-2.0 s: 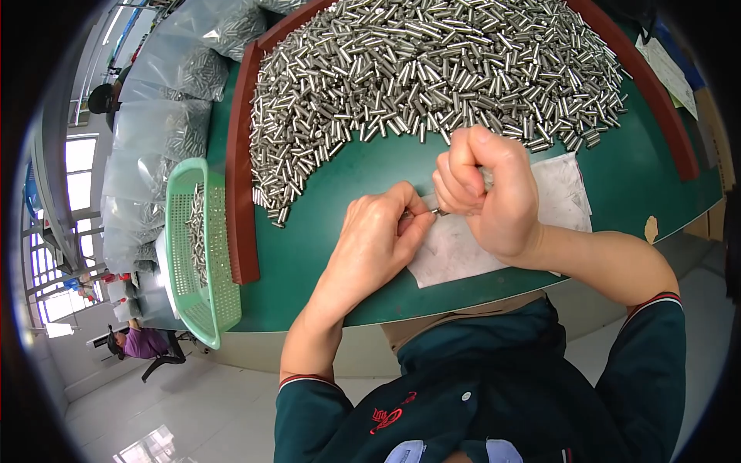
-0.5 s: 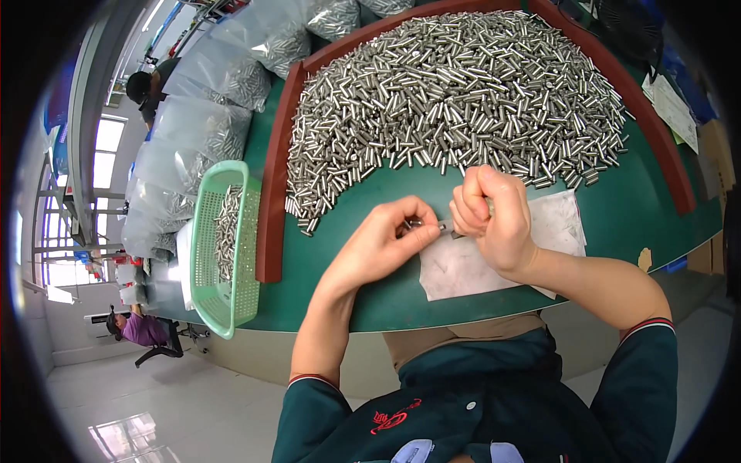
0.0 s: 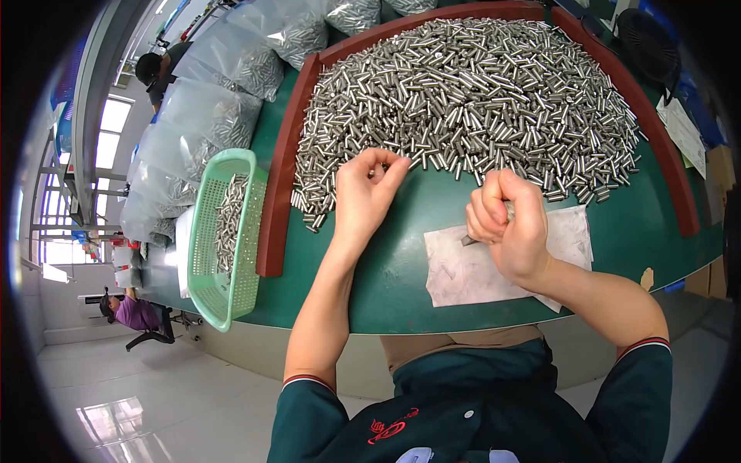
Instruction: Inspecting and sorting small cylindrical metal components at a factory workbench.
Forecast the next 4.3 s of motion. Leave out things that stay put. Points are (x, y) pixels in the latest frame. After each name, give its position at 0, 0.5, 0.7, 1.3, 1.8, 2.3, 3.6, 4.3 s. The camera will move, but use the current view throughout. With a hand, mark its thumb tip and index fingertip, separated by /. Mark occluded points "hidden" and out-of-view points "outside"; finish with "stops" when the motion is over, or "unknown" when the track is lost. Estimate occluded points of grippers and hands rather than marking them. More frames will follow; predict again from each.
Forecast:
handful of small steel cylinders: (374, 172) (400, 182) (400, 184) (398, 187) (397, 189) (390, 188) (430, 244) (431, 244)
small steel cylinder: hidden (435, 189) (435, 189) (419, 197) stops
left hand: (402, 162)/(390, 172) (403, 191)/(404, 179) (404, 186)/(408, 171) (402, 184)/(410, 172) (408, 191)/(396, 187) (405, 187)/(403, 184) (444, 248)/(435, 245) (448, 247)/(436, 247)
right hand: (495, 180)/(505, 218) (500, 173)/(505, 217) (492, 177)/(503, 215) (496, 172)/(504, 215) (494, 174)/(505, 212) (494, 176)/(504, 212) (505, 165)/(504, 216) (488, 199)/(489, 237)

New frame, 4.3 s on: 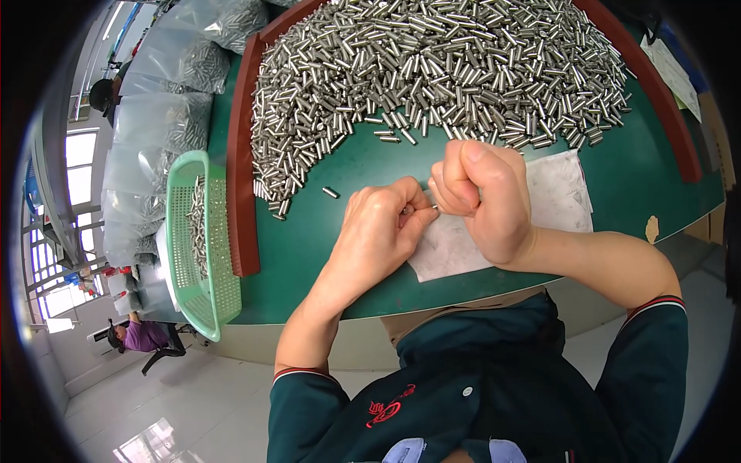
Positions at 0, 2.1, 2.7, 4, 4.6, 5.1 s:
handful of small steel cylinders: (406, 212) (341, 174) (358, 175) (370, 162) (378, 154) (357, 160)
small steel cylinder: (331, 192) (377, 161) (368, 152) hidden hidden hidden
left hand: (426, 213)/(412, 215) (371, 168)/(366, 172) (360, 146)/(380, 143) (379, 160)/(355, 169) (373, 160)/(366, 159) (381, 152)/(381, 144)
right hand: (460, 153)/(468, 197) (464, 119)/(481, 165) (466, 110)/(482, 164) stops

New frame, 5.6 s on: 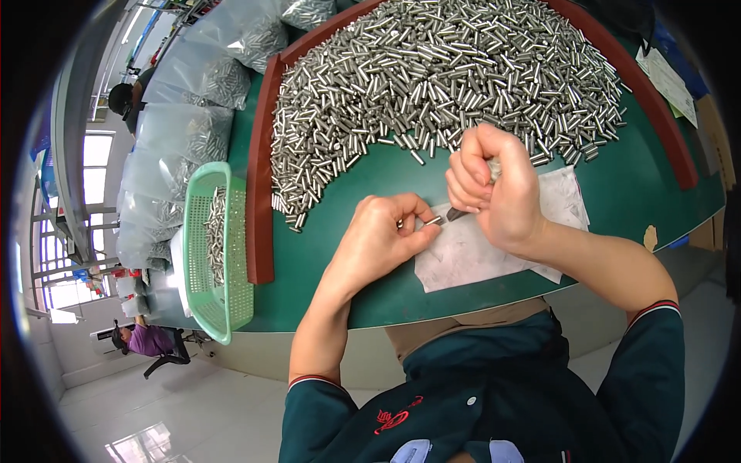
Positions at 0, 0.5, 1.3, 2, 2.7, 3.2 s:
right hand: (476, 128)/(486, 177) (472, 136)/(484, 185) (469, 137)/(482, 188) (449, 180)/(463, 208) (469, 137)/(485, 190) (465, 137)/(481, 188)

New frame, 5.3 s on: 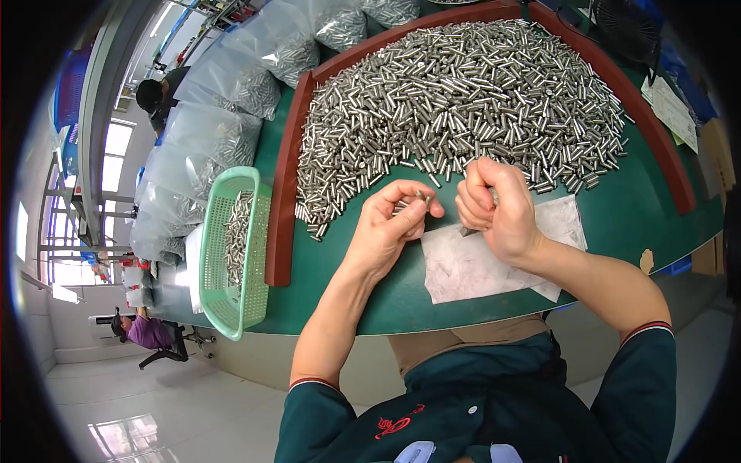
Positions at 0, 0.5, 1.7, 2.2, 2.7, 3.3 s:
handful of small steel cylinders: (404, 206) (404, 206) (395, 210) (406, 200) (399, 195) (390, 189)
left hand: (418, 202)/(426, 194) (395, 182)/(424, 188) (398, 186)/(401, 190) (411, 190)/(420, 188) (381, 167)/(389, 193) (415, 177)/(409, 182)

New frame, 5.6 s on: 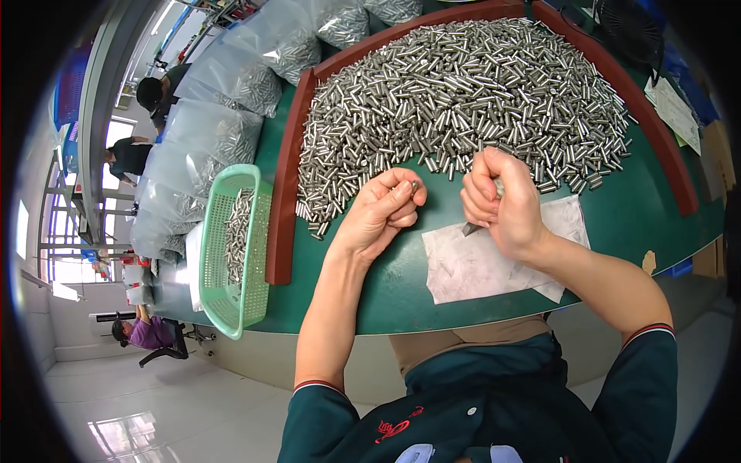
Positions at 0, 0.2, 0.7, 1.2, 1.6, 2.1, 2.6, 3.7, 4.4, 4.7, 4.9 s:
few small steel cylinders: hidden hidden hidden hidden hidden (424, 185) (427, 182) (436, 234) (443, 242) stops
left hand: (405, 181)/(413, 183) (404, 179)/(416, 184) (195, 223)/(195, 220) (409, 171)/(412, 154) (408, 173)/(418, 159) (416, 193)/(414, 183) (418, 188)/(418, 179) (436, 238)/(428, 232) (442, 248)/(431, 243) stops

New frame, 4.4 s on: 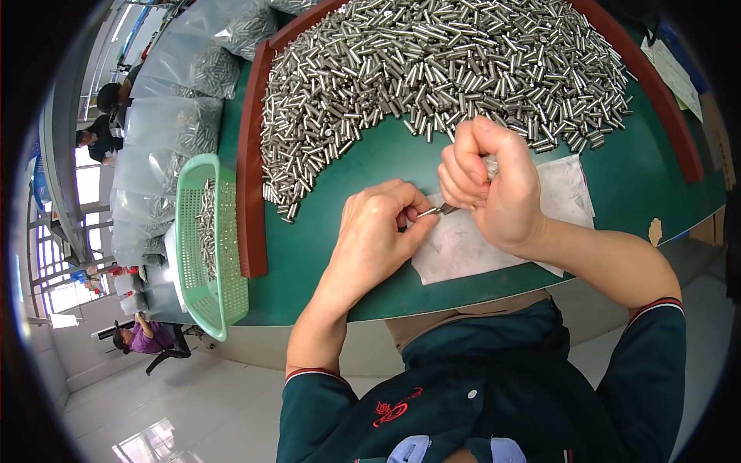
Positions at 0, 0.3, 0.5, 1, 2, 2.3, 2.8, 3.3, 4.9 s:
left hand: (426, 220)/(413, 215) (427, 220)/(414, 215) (427, 220)/(414, 215) (428, 217)/(415, 214) (433, 224)/(426, 216) (433, 225)/(426, 218) (434, 226)/(427, 218) (436, 225)/(428, 217) (411, 135)/(396, 130)
right hand: (474, 119)/(481, 175) (475, 121)/(482, 176) (475, 123)/(481, 179) (449, 166)/(455, 205) (483, 120)/(494, 175) (482, 119)/(492, 174) unknown

